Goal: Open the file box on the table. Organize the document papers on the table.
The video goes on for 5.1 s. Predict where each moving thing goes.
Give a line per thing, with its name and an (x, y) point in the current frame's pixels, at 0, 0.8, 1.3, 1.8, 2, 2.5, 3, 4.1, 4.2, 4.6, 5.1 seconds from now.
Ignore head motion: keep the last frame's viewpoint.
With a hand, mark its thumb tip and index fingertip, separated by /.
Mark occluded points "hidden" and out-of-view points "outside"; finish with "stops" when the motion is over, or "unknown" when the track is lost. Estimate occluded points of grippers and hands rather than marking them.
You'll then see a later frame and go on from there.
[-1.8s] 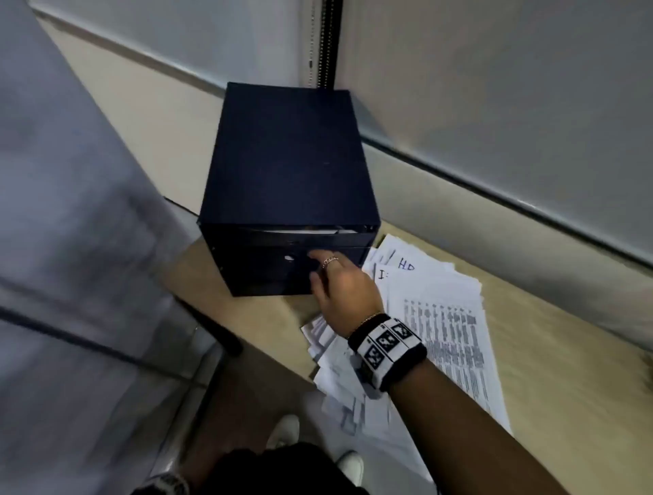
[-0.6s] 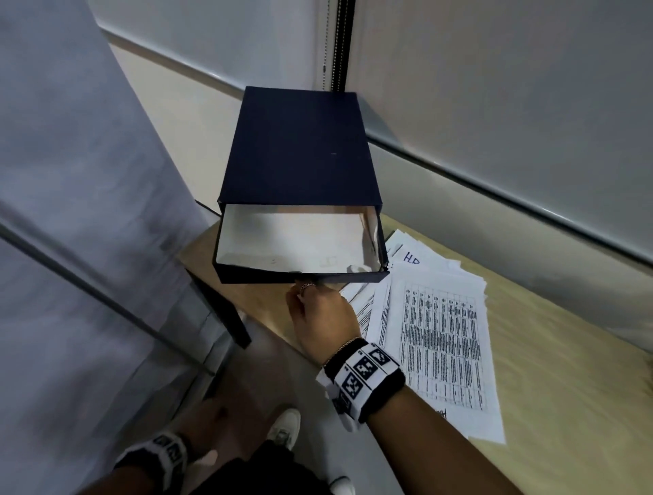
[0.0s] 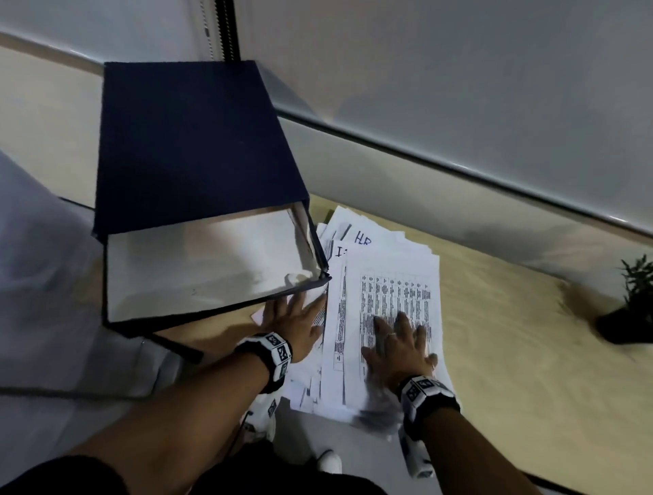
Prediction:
stack of printed papers: (369, 316) (390, 340) (392, 335) (376, 330) (367, 326) (360, 323) (362, 322) (373, 326) (368, 320) (360, 313) (362, 312)
left hand: (323, 324)/(325, 292) (369, 314)/(348, 285) (365, 312)/(356, 295) (333, 306)/(328, 288) (323, 302)/(315, 284) (313, 302)/(296, 277) (315, 302)/(298, 277) (340, 302)/(315, 287) (330, 295)/(309, 280) (318, 290)/(298, 278) (318, 291)/(298, 277)
right hand: (363, 350)/(378, 317) (440, 359)/(448, 352) (451, 342)/(463, 340) (444, 339)/(448, 332) (420, 338)/(444, 332) (401, 330)/(435, 320) (413, 328)/(424, 331) (428, 325)/(422, 321) (432, 330)/(431, 329) (414, 327)/(433, 328) (430, 330)/(446, 329)

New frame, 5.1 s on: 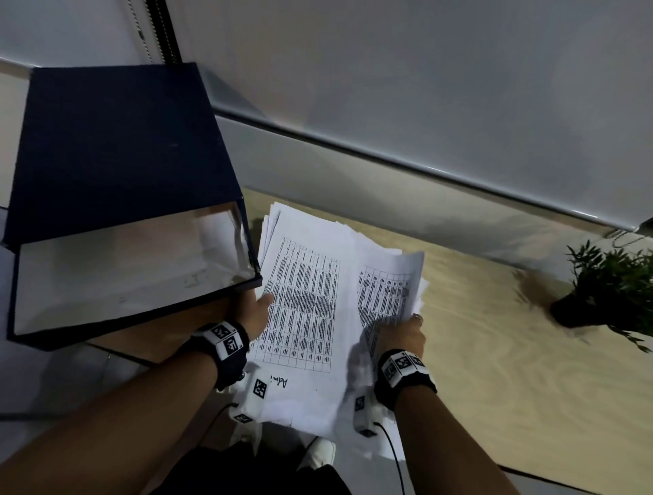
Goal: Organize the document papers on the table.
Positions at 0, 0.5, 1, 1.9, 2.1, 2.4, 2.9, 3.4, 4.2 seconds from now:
stack of printed papers: (321, 311) (320, 313) (326, 316) (344, 325) (347, 307) (399, 243) (385, 269) (371, 238) (367, 235)
left hand: (270, 292)/(252, 279) (269, 292)/(251, 278) (284, 300)/(267, 289) (308, 307)/(296, 279) (311, 287)/(304, 263) (337, 241)/(330, 243) (340, 261)/(338, 255) (330, 240)/(323, 234) (323, 238)/(315, 240)
right hand: (385, 324)/(402, 323) (379, 321)/(388, 324) (514, 235)/(524, 254) (372, 331)/(385, 326) (375, 311)/(412, 299) (438, 254)/(442, 250) (409, 274)/(418, 275) (371, 319)/(407, 321) (379, 331)/(387, 335)

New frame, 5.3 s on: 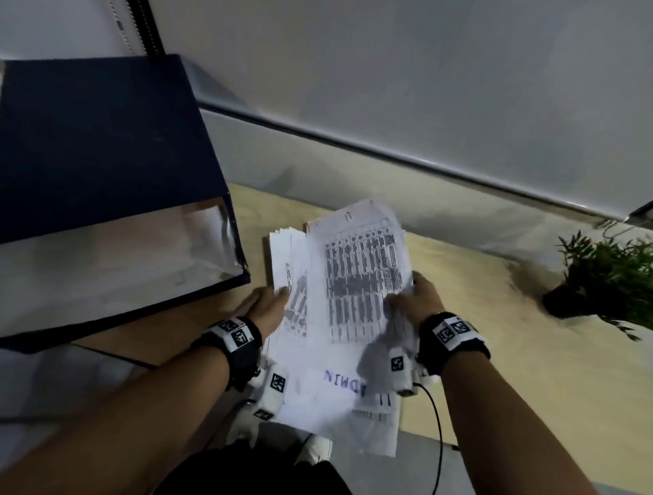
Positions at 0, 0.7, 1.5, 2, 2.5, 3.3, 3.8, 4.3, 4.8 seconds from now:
stack of printed papers: (342, 306) (342, 288) (372, 255) (374, 258) (362, 216) (358, 216) (336, 279) (335, 309) (355, 290)
left hand: (285, 285)/(286, 299) (305, 283)/(294, 259) (338, 261)/(322, 240) (333, 263)/(326, 263) (321, 219)/(305, 223) (320, 219)/(307, 223) (304, 278)/(286, 284) (294, 303)/(270, 305) (285, 300)/(279, 292)
right hand: (391, 300)/(395, 286) (366, 304)/(408, 287) (399, 264)/(414, 262) (388, 277)/(405, 275) (349, 330)/(395, 326) (366, 347)/(393, 345) (439, 341)/(439, 344) (499, 277)/(502, 278) (434, 278)/(437, 268)

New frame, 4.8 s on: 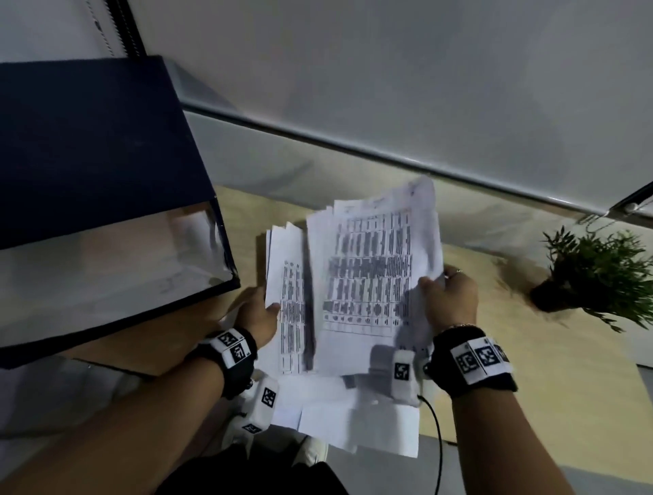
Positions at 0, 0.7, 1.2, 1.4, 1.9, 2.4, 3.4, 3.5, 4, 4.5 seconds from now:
stack of printed papers: (347, 291) (331, 314) (355, 265) (392, 228) (351, 231) (344, 233) (328, 318) (320, 319) (329, 252) (332, 216)
left hand: (277, 304)/(270, 295) (268, 278)/(269, 287) (314, 277)/(306, 251) (325, 248)/(317, 230) (307, 240)/(292, 261) (304, 243)/(284, 265) (283, 289)/(270, 301) (289, 300)/(267, 296) (291, 247)/(287, 233) (292, 219)/(285, 205)
right hand: (425, 277)/(427, 267) (387, 305)/(387, 293) (379, 284)/(403, 275) (424, 251)/(433, 242) (396, 337)/(431, 324) (387, 354)/(412, 355) (374, 321)/(386, 310) (364, 321)/(372, 308) (358, 337)/(390, 328) (380, 327)/(395, 331)

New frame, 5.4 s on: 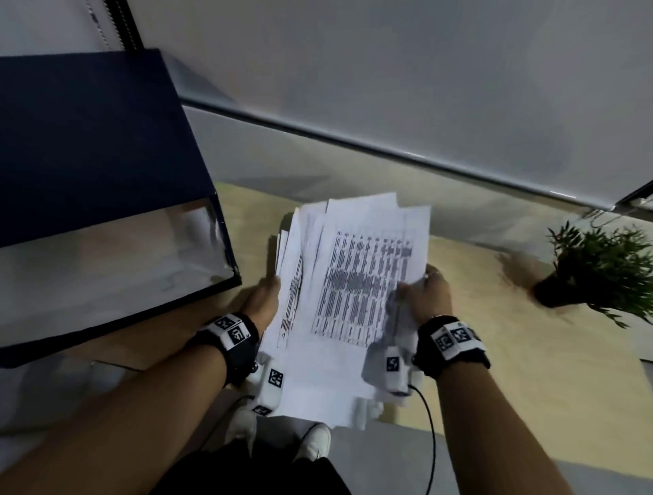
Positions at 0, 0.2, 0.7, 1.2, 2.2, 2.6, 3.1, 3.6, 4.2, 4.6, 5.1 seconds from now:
stack of printed papers: (347, 301) (325, 311) (335, 240) (334, 223) (339, 308) (347, 291) (395, 222) (390, 244) (389, 239) (388, 242) (388, 244)
left hand: (287, 276)/(276, 287) (293, 285)/(274, 292) (296, 231)/(290, 223) (295, 221)/(289, 210) (298, 274)/(286, 287) (312, 278)/(297, 255) (340, 239)/(321, 216) (346, 202)/(317, 171) (342, 176)/(356, 159) (330, 172)/(338, 169) (340, 160)/(345, 157)
right hand: (401, 289)/(406, 271) (360, 313)/(367, 304) (364, 309)/(418, 309) (371, 310)/(391, 315) (379, 302)/(384, 288) (371, 298)/(410, 280) (421, 251)/(438, 235) (461, 209)/(491, 191) (467, 207)/(471, 192) (480, 211)/(479, 206) (472, 204)/(482, 195)

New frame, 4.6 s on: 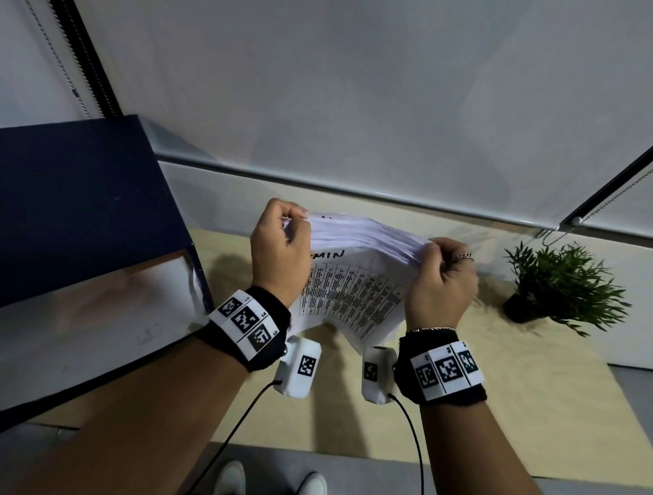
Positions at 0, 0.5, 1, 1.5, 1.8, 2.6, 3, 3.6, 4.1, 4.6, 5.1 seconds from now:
stack of printed papers: (355, 278) (355, 279) (358, 276) (362, 277) (368, 284) (367, 281) (367, 281) (372, 282) (379, 293) (379, 288) (366, 294)
left hand: (297, 218)/(304, 215) (305, 207)/(309, 204) (333, 242)/(307, 210) (332, 244)/(300, 220) (344, 247)/(317, 228) (309, 217)/(314, 214) (317, 213)/(304, 203) (360, 249)/(319, 215) (354, 256)/(338, 243) (355, 265)/(344, 248) (330, 236)/(318, 232)
right hand: (432, 244)/(431, 239) (424, 238)/(431, 230) (418, 246)/(427, 239) (403, 253)/(434, 238) (409, 272)/(436, 263) (438, 250)/(435, 242) (424, 251)/(444, 240) (410, 266)/(422, 259) (424, 267)/(441, 264) (418, 279)/(434, 264) (423, 256)/(437, 254)

